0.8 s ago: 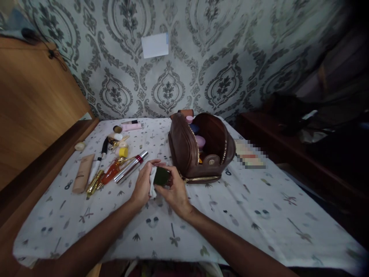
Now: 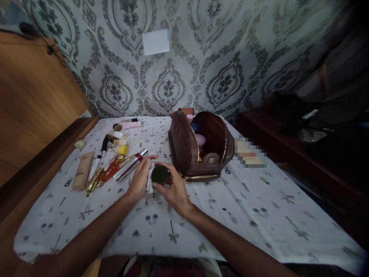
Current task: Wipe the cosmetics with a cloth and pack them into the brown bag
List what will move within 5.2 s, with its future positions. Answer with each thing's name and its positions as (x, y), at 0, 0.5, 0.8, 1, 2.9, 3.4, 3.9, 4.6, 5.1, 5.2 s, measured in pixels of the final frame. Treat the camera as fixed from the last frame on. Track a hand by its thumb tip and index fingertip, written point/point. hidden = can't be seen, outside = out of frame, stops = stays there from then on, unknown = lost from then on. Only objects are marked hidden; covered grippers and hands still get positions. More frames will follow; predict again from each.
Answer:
white cloth: (150, 177) (147, 174) (151, 174) (147, 176) hidden hidden hidden (158, 186) (152, 185) (149, 180)
jar with dark green lid: (160, 175) (156, 174) (158, 177) (154, 176) hidden (214, 123) (203, 131) stops

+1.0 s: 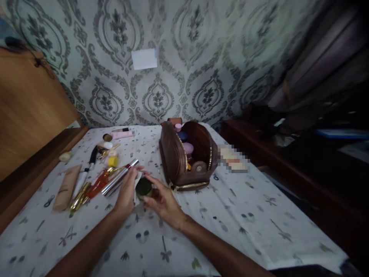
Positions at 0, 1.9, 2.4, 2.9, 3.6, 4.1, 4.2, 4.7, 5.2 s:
white cloth: (137, 187) hidden hidden hidden (149, 197) (143, 197) (139, 192) hidden hidden
jar with dark green lid: (144, 187) hidden (199, 133) (191, 139) stops

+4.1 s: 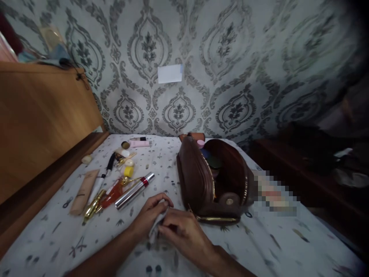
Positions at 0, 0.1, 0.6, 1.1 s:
white cloth: (156, 225) (152, 217) hidden hidden
left hand: (171, 202)/(170, 207) (162, 194)/(163, 197) (132, 170)/(128, 168) (128, 170)/(122, 167)
right hand: (157, 223)/(165, 238) (153, 210)/(159, 225) (153, 205)/(156, 218) (152, 210)/(154, 219)

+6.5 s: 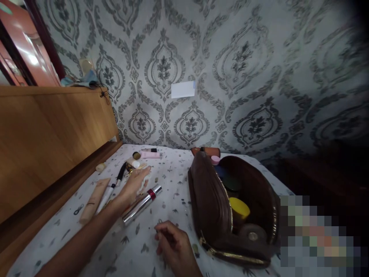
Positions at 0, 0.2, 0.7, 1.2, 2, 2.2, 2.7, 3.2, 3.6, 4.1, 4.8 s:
white cloth: hidden hidden hidden hidden hidden (145, 219) (153, 229) (159, 240) (158, 221) (164, 235) (160, 233)
beige foundation bottle: (146, 150) (147, 150) (149, 149) (150, 140) (176, 235) (179, 236) (182, 231) (190, 234) (183, 238) (190, 233) (178, 248)
black bottle cap: (153, 150) (153, 150) (155, 150) (156, 138) (171, 213) (155, 196) (165, 207) (174, 222) (166, 229) (174, 226) (170, 234)
left hand: (151, 166)/(149, 175) (152, 154)/(150, 157) (155, 149)/(153, 147) (159, 143)/(156, 141) (171, 212)/(168, 201) (159, 200)/(155, 199) (165, 215)/(166, 202) (174, 233)/(175, 220) (165, 209)/(170, 208) (170, 222)/(172, 209) (169, 229)/(172, 222)
right hand: (156, 231)/(153, 233) (155, 232)/(152, 233) (155, 236)/(151, 232) (156, 235)/(154, 232) (170, 241)/(172, 233) (172, 242)/(175, 236) (174, 238)/(177, 229) (174, 237)/(178, 230) (168, 242)/(182, 247) (177, 234)/(180, 238) (165, 253)/(177, 258)

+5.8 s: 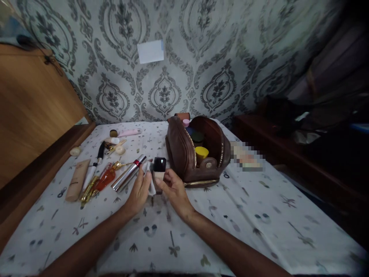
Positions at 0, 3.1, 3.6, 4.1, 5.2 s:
white cloth: hidden hidden (167, 174) (159, 174) (161, 183)
beige foundation bottle: (159, 181) (182, 199) (200, 157) (193, 129) hidden
black bottle cap: (160, 164) (187, 184) (212, 142) (194, 118) hidden
right hand: (155, 178)/(157, 176) (181, 195)/(175, 182) (249, 136)/(235, 132) (195, 124)/(191, 118) (186, 132)/(182, 132)

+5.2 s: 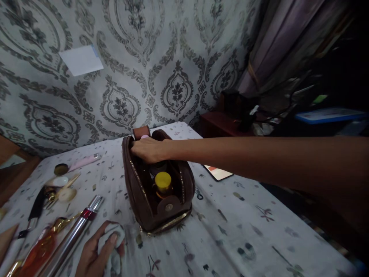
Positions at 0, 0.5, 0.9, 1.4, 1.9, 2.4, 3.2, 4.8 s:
white cloth: (113, 246) (110, 242) (107, 239) (103, 235) (96, 255) hidden hidden outside
silver bottle with red band: (74, 236) (74, 236) (74, 236) (74, 236) (74, 236) (74, 236) (74, 236) (73, 266)
right hand: (141, 157)/(137, 157) (144, 159)/(139, 153) (144, 143)/(141, 142) outside outside outside outside outside/(77, 276)

